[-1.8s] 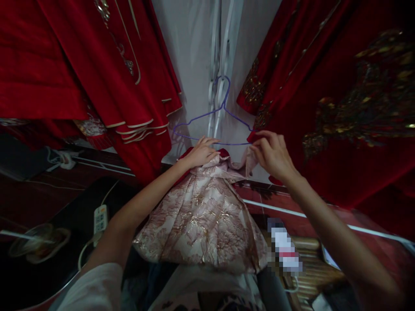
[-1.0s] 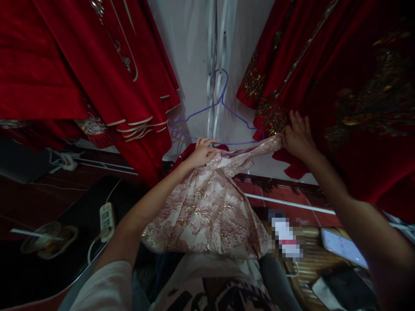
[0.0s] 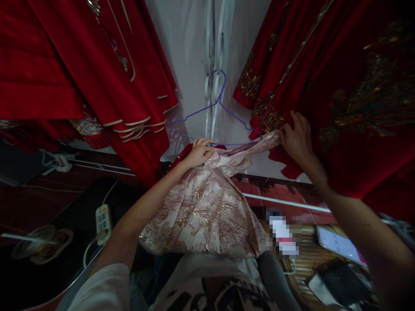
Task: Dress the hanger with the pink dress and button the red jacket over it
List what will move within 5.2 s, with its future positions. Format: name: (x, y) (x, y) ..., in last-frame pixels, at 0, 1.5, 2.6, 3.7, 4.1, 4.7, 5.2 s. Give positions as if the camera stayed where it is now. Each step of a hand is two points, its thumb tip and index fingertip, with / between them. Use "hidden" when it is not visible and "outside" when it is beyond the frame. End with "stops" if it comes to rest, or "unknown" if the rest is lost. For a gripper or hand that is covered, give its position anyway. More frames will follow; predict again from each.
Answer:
pink brocade dress: (206, 205) (207, 201) (210, 203) (209, 203) (207, 214) stops
small red jacket with gold clasps: (184, 155) (184, 155) (174, 160) (179, 151) (195, 136) (217, 130) (219, 134)
purple wire hanger: (217, 115) (219, 112) (218, 114) (218, 114) (217, 113) (219, 99) (219, 99)
left hand: (216, 151)/(217, 154) (169, 136)/(172, 142) (175, 134)/(177, 136) (189, 111)/(189, 118) (192, 114)/(195, 118) (189, 125)/(193, 126) (193, 137)/(189, 130)
right hand: (281, 132)/(278, 130) (256, 118)/(254, 116) (251, 121)/(250, 122) (222, 139)/(229, 142) (219, 138)/(221, 139) (273, 118)/(270, 109) (266, 133)/(270, 130)

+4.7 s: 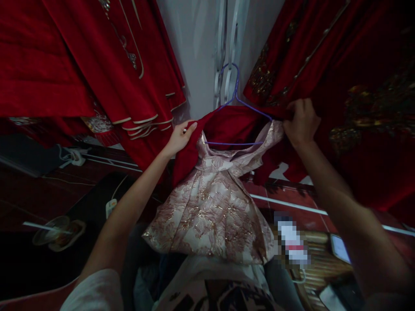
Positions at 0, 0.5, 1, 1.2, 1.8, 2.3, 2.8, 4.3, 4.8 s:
small red jacket with gold clasps: (227, 130) (229, 134) (223, 146) stops
left hand: (198, 123)/(201, 125) (201, 136)/(197, 129) (218, 150)/(218, 143) (215, 148)/(213, 139) (215, 149)/(214, 146) (218, 149)/(219, 147) (219, 148)/(219, 148) (224, 149)/(224, 150) (215, 148)/(224, 151)
right hand: (290, 117)/(286, 107) (281, 134)/(286, 130) (217, 139)/(221, 139) (218, 146)/(222, 141) (221, 146)/(222, 143) (223, 145)/(221, 141) (223, 144)/(222, 142) (223, 168)/(228, 138) (225, 160)/(227, 149)

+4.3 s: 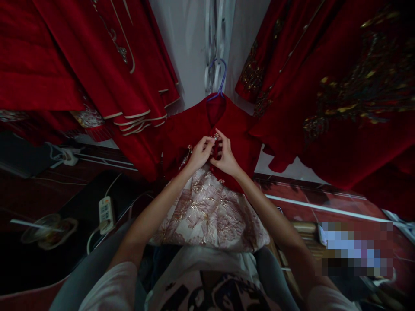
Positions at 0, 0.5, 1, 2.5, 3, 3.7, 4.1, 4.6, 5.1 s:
left hand: (213, 141)/(214, 142) (204, 140)/(214, 144) (194, 153)/(195, 153) (190, 150)/(189, 146) (189, 155)/(189, 149) (187, 163)/(186, 162) (183, 158)/(181, 158) (202, 171)/(203, 170) (204, 171)/(201, 171)
right hand: (212, 160)/(217, 131) (214, 151)/(216, 142) (196, 160)/(201, 152) (194, 147)/(191, 143) (199, 147)/(197, 146) (204, 171)/(207, 167) (212, 162)/(212, 164) (206, 166)/(206, 162) (206, 167)/(203, 164)

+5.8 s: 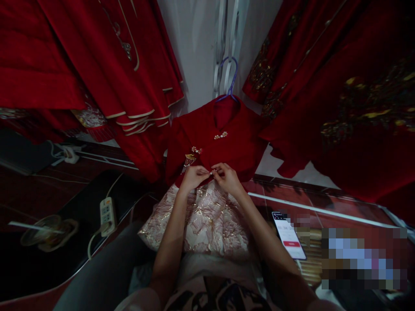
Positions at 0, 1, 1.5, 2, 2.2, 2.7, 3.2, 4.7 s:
left hand: (211, 175)/(210, 174) (213, 176)/(208, 176) (211, 177)/(208, 176) (213, 177)/(207, 176) (213, 177)/(207, 176) (212, 177)/(206, 176) (213, 176)/(207, 176) (201, 154)/(200, 151)
right hand: (214, 171)/(212, 168) (214, 174)/(214, 172) (213, 175)/(214, 172) (213, 174)/(213, 172) (213, 174)/(212, 173) (213, 174)/(212, 173) (213, 174)/(212, 173) (218, 180)/(216, 179)

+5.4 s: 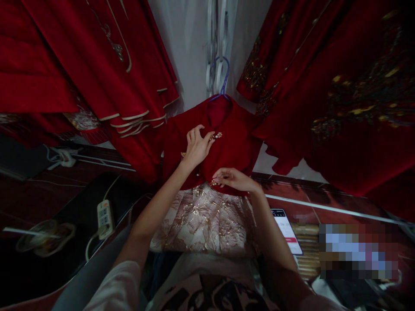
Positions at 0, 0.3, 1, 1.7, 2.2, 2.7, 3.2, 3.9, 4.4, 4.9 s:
pink brocade dress: (205, 217) (205, 217) (205, 217) (205, 217) (205, 217) (207, 201) (207, 199) (206, 205) stops
small red jacket with gold clasps: (213, 147) (214, 147) (217, 136) (220, 127) (221, 137) (180, 156) stops
left hand: (215, 140)/(214, 133) (220, 139)/(220, 138) (190, 125)/(187, 112) (167, 112)/(172, 117) (174, 127)/(175, 130) (185, 114)/(187, 119) (170, 126)/(169, 131) (221, 145)/(220, 147) (224, 158)/(223, 160) (223, 158)/(223, 160)
right hand: (215, 181)/(213, 180) (218, 180)/(216, 179) (218, 125)/(234, 119) (257, 107)/(256, 119) unknown

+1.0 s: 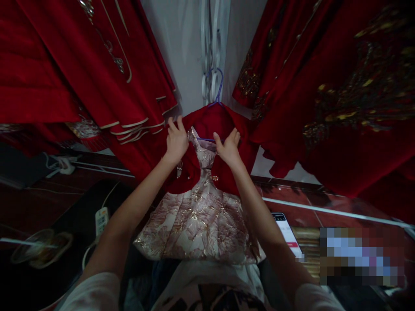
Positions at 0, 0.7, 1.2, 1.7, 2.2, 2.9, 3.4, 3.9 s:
pink brocade dress: (203, 214) (203, 214) (203, 214) (204, 205) (204, 203) (204, 209) stops
small red jacket with gold clasps: (211, 143) (215, 133) (216, 142) (177, 161) stops
left hand: (187, 131)/(184, 119) (166, 119)/(170, 124) (172, 133)/(173, 136) (183, 121)/(184, 125) (169, 133)/(168, 137) (217, 150)/(217, 152) (220, 163)/(220, 165) (220, 163)/(220, 164)
right hand: (214, 131)/(229, 125) (250, 113)/(251, 124) unknown

